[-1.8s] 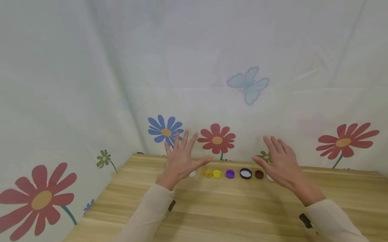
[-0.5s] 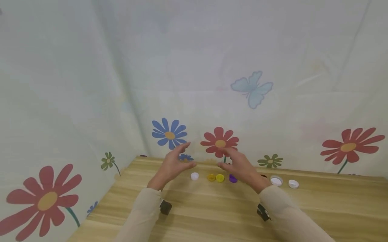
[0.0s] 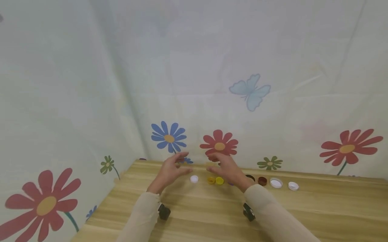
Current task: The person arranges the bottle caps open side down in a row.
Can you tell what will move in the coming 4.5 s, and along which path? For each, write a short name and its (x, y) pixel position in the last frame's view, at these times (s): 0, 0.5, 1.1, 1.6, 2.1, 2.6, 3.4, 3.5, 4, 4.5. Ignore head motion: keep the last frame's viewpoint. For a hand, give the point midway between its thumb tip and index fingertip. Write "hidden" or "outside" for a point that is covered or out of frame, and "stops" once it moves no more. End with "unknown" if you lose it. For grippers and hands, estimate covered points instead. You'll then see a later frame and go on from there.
small white bottle cap with red print: (194, 179) (194, 179) (194, 179) (193, 179) (193, 177) (193, 172) (194, 166) stops
left hand: (187, 160) (187, 167) (188, 171) (189, 177) (189, 175) (189, 171) (189, 166) (189, 165) (191, 165) (191, 168)
right hand: (204, 162) (201, 167) (194, 173) (192, 177) (191, 174) (192, 168) stops

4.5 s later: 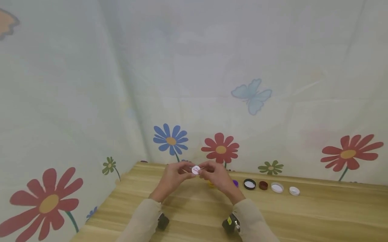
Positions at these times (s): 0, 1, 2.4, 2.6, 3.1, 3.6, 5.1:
small white bottle cap with red print: (196, 170) (195, 179) (194, 189) (194, 190) stops
left hand: (192, 170) (190, 177) (191, 189) (191, 190) (191, 191) (190, 191) (202, 175)
right hand: (195, 168) (192, 177) (194, 189) (194, 190) (194, 191) (194, 191) (204, 176)

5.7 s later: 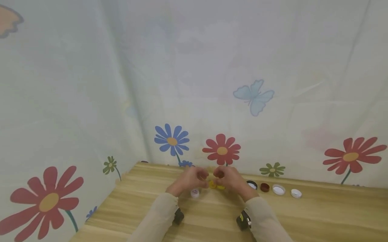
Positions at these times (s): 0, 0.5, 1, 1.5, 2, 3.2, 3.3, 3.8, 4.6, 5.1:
orange bottle cap: (212, 184) (212, 184) (212, 184) (210, 178) (210, 174) (211, 173) (211, 174) (211, 174) (211, 178) (211, 180)
left hand: (205, 180) (205, 181) (206, 181) (205, 175) (206, 173) (206, 171) (206, 172) (207, 173) (206, 176) (207, 180)

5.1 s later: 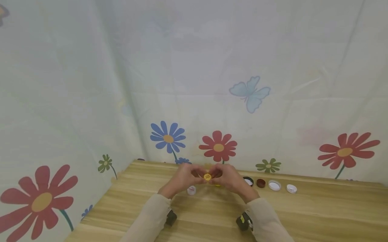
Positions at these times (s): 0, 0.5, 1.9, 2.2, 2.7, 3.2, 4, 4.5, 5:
orange bottle cap: (207, 177) (206, 180) (204, 190) stops
left hand: (203, 177) (202, 180) (199, 190) (199, 190) (200, 190) (202, 183) (213, 174) (211, 178) (211, 179)
right hand: (205, 177) (204, 180) (203, 190) (203, 191) (203, 191) (203, 182) (215, 174) (215, 177) (215, 180)

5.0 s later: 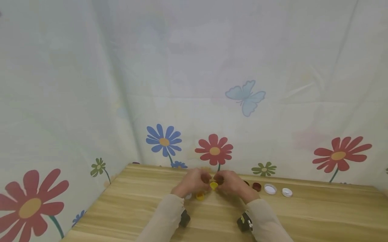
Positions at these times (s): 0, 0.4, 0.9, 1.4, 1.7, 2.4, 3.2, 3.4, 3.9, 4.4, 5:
yellow bottle cap: (213, 186) (214, 185) (214, 183) (215, 179) (215, 177) (215, 175) (215, 174) (215, 175) (215, 174) (216, 176) (215, 181)
left hand: (207, 182) (207, 184) (209, 183) (211, 178) (210, 176) (210, 174) (211, 173) (212, 173) (212, 174) (212, 175) (211, 180)
right hand: (211, 184) (210, 184) (210, 183) (213, 177) (213, 177) (214, 176) (214, 172) (213, 172) (213, 175) (213, 176) (214, 181)

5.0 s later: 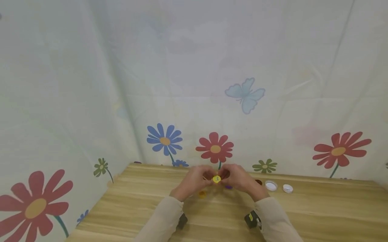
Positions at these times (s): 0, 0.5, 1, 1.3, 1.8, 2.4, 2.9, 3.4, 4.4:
yellow bottle cap: (216, 179) (216, 184) (215, 189) (215, 191) (215, 192) stops
left hand: (213, 178) (212, 184) (211, 188) (210, 190) (210, 192) (210, 192) (213, 188) (222, 181) (222, 180)
right hand: (215, 178) (214, 184) (213, 189) (213, 191) (213, 193) (213, 193) (216, 188) (224, 180) (226, 180)

